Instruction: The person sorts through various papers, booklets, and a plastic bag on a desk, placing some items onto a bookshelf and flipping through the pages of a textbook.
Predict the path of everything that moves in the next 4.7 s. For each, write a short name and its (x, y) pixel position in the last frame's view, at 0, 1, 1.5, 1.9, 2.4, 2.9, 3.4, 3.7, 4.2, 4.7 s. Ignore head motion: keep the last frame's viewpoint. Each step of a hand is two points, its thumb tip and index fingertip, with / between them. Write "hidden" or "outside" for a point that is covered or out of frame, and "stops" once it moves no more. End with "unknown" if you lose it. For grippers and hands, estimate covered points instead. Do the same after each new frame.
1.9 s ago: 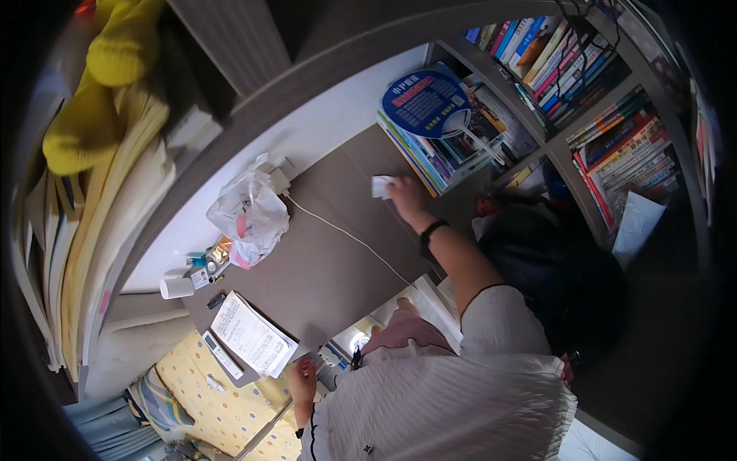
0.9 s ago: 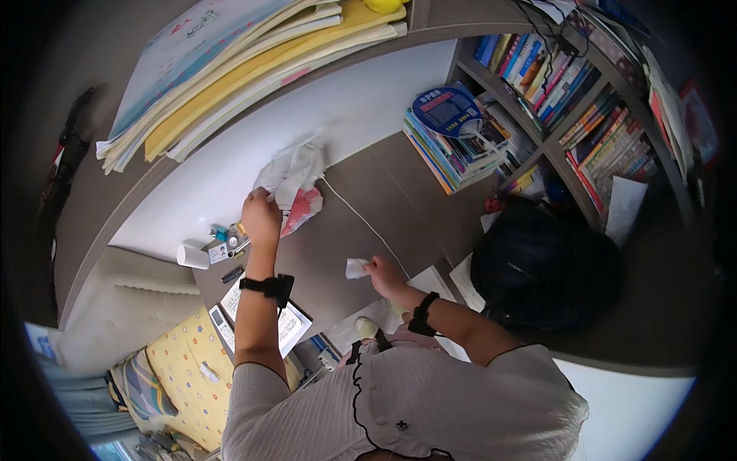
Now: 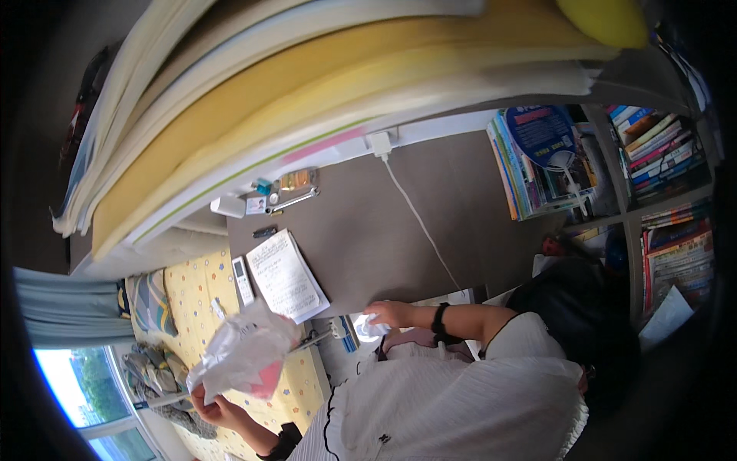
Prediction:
white wet wipe: (368, 323) (408, 244) (417, 250) stops
white and pink plastic bag with black lettering: (248, 352) (337, 219) (341, 210) stops
bundle of handwritten papers: (287, 277) (287, 277) (289, 271) (297, 265) (319, 286) (312, 278) (356, 279) (351, 293) (322, 331) (345, 334)
left hand: (210, 389)/(202, 385) (305, 234)/(296, 225) (290, 303)/(269, 310) (300, 298)/(288, 301) (315, 315)/(309, 304) (317, 303)/(303, 289) (334, 286)/(331, 275) (327, 294)/(326, 278) (302, 326)/(307, 311) (321, 321)/(318, 302)
right hand: (372, 317)/(366, 311) (424, 263)/(415, 248) (442, 275)/(438, 271) (402, 273)/(397, 270) (344, 276)/(343, 280) (358, 285)/(353, 275) (375, 286)/(373, 272) (378, 275)/(376, 255) (359, 328)/(342, 320) (371, 318)/(362, 301)

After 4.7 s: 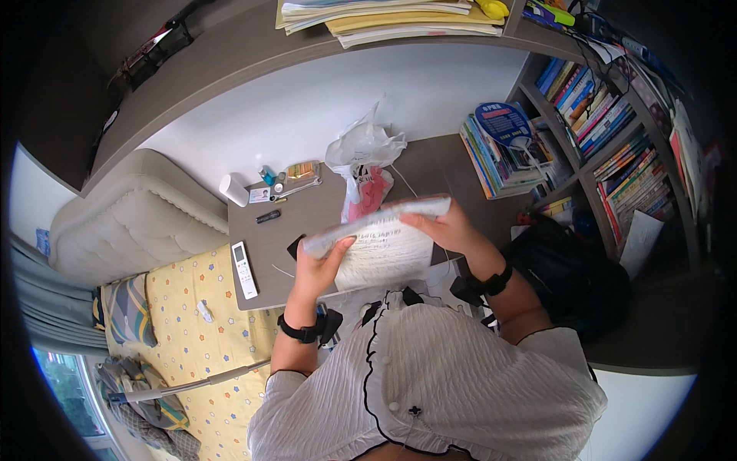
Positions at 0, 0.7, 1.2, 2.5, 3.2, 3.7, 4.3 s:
bundle of handwritten papers: (380, 240) (388, 204) (419, 201) (212, 155) (364, 1) (343, 10) (339, 40)
stack of yellow and white booklets: (386, 18) (386, 18) (386, 18) outside outside outside outside
left hand: (352, 242)/(347, 229) (360, 233)/(358, 225) (395, 239)/(396, 227) (155, 233)/(164, 205) (296, 22)/(312, 25) (341, 3)/outside (299, 25)/(303, 19)
right hand: (402, 220)/(392, 209) (401, 221)/(397, 211) (441, 218)/(436, 210) (362, 4)/outside outside outside (365, 36)/outside

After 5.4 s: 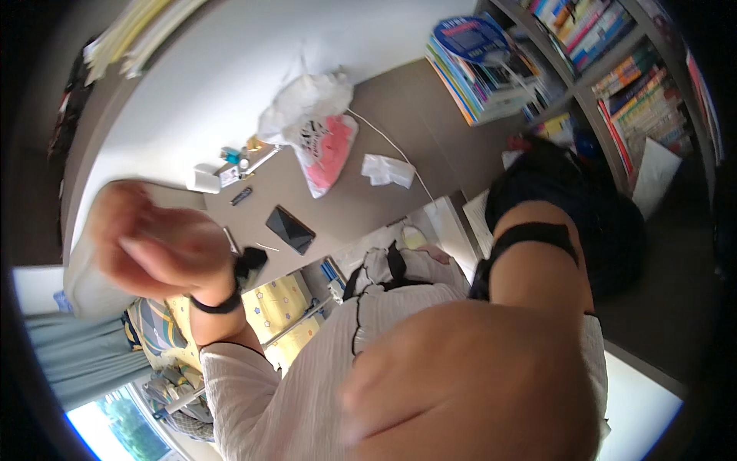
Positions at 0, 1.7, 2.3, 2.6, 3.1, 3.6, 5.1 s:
white and pink plastic bag with black lettering: (311, 129) (306, 159) (311, 170) (304, 157) (324, 175) (325, 179) (516, 55)
left hand: (140, 206)/(125, 172) (245, 204)/(234, 203) (308, 205)/(275, 203) (265, 196)/(274, 199) (310, 205)/(288, 183) (299, 197)/(293, 197) (362, 199)/(366, 198)
right hand: outside (369, 103)/(367, 92) (357, 160)/(356, 125) (345, 128)/(348, 137) (361, 182)/(332, 143) (349, 163)/(351, 157) (523, 71)/(534, 55)

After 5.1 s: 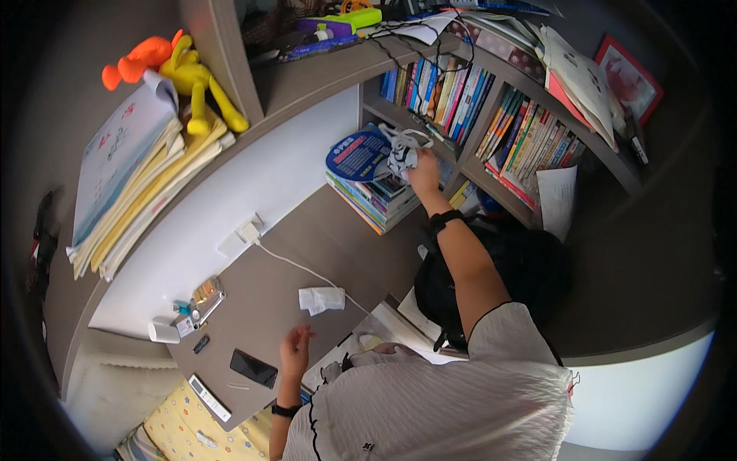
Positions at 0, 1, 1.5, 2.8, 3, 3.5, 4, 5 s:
white and pink plastic bag with black lettering: (402, 156) (419, 157) hidden hidden hidden hidden hidden hidden
round blue hand fan: (359, 156) (359, 156) (359, 156) (359, 156) (359, 156) (373, 144) stops
black backpack: (495, 280) (495, 280) (495, 280) (495, 280) (495, 280) (495, 280) (495, 280) (381, 243)
left hand: (306, 332)/(309, 330) (321, 361)/(320, 357) (326, 369)/(324, 365) (298, 358)/(296, 353) (291, 365)/(291, 360) (289, 365)/(287, 360) (303, 350)/(301, 342) (380, 300)/(388, 294)
right hand: (411, 170)/(416, 150) (426, 163)/(431, 161) (424, 158)/(430, 160) (398, 230)/(403, 215) (416, 193)/(419, 176) (414, 182)/(416, 171) (490, 277)/(515, 261) (412, 199)/(422, 151)

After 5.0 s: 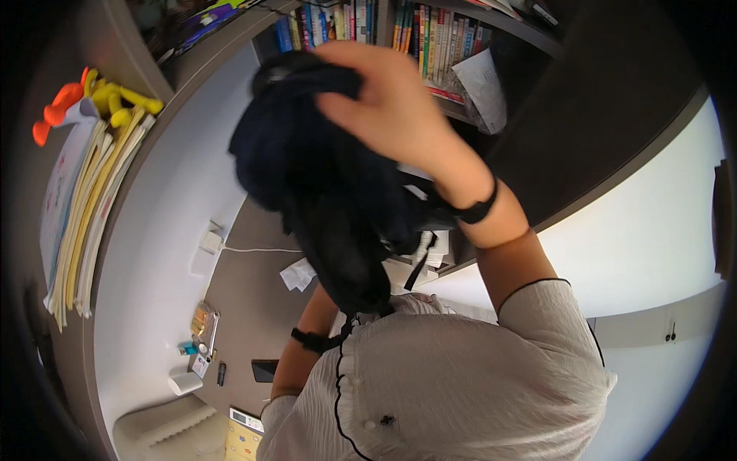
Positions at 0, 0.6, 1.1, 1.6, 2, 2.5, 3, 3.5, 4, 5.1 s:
black backpack: (328, 179) (260, 170) (283, 158) (265, 180) stops
blank white paper sheet: hidden (430, 156) (424, 173) (406, 180) (360, 241) (273, 306) (255, 304) stops
white plastic bag with red and blue print: hidden (472, 174) (472, 174) (472, 174) (472, 174) (427, 180) (363, 239) (315, 285) (321, 283) (404, 224)
printed textbook: (432, 247) (432, 247) (432, 247) (432, 247) (432, 247) (432, 247) (432, 247) (416, 214) (409, 212) (466, 314)
left hand: (356, 245)/(362, 237) (257, 178)/(264, 176) (263, 140)/(265, 140) (260, 215)/(261, 213) (322, 262)/(328, 256) (269, 328)/(255, 326) (311, 294)/(315, 277) (287, 306)/(292, 292) (291, 305)/(289, 290) (359, 292)/(356, 282)
right hand: (326, 99)/(319, 57) (303, 165)/(313, 119) (431, 198)/(437, 201) (422, 193)/(424, 189) (380, 250)/(374, 240) (453, 175)/(471, 177) (365, 248)/(361, 229) (430, 233)/(440, 232) (434, 210)/(431, 209) (491, 340)/(491, 336)

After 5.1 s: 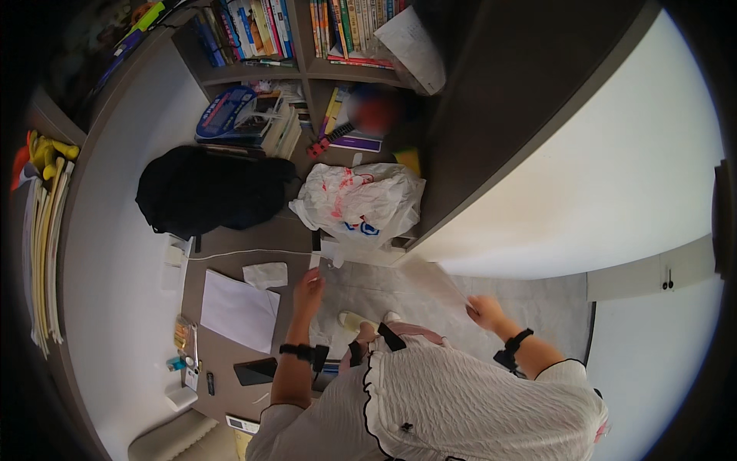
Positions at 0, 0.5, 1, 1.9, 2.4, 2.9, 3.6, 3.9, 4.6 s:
printed textbook: (438, 288) (482, 263) (498, 316) (269, 359) (224, 416) outside outside outside outside
left hand: (322, 281)/(318, 271) (342, 322)/(341, 320) (335, 340)/(335, 335) (278, 375)/(260, 364) (228, 412)/(223, 376) outside outside outside (260, 448)/(248, 446)
right hand: (469, 312)/(469, 308) (497, 273)/(497, 276) (496, 293)/(500, 292) (330, 309)/(314, 304) (219, 368)/(229, 359) (147, 314)/(162, 318) (152, 350)/(168, 351) (141, 349)/(160, 353) (173, 396)/(190, 395)

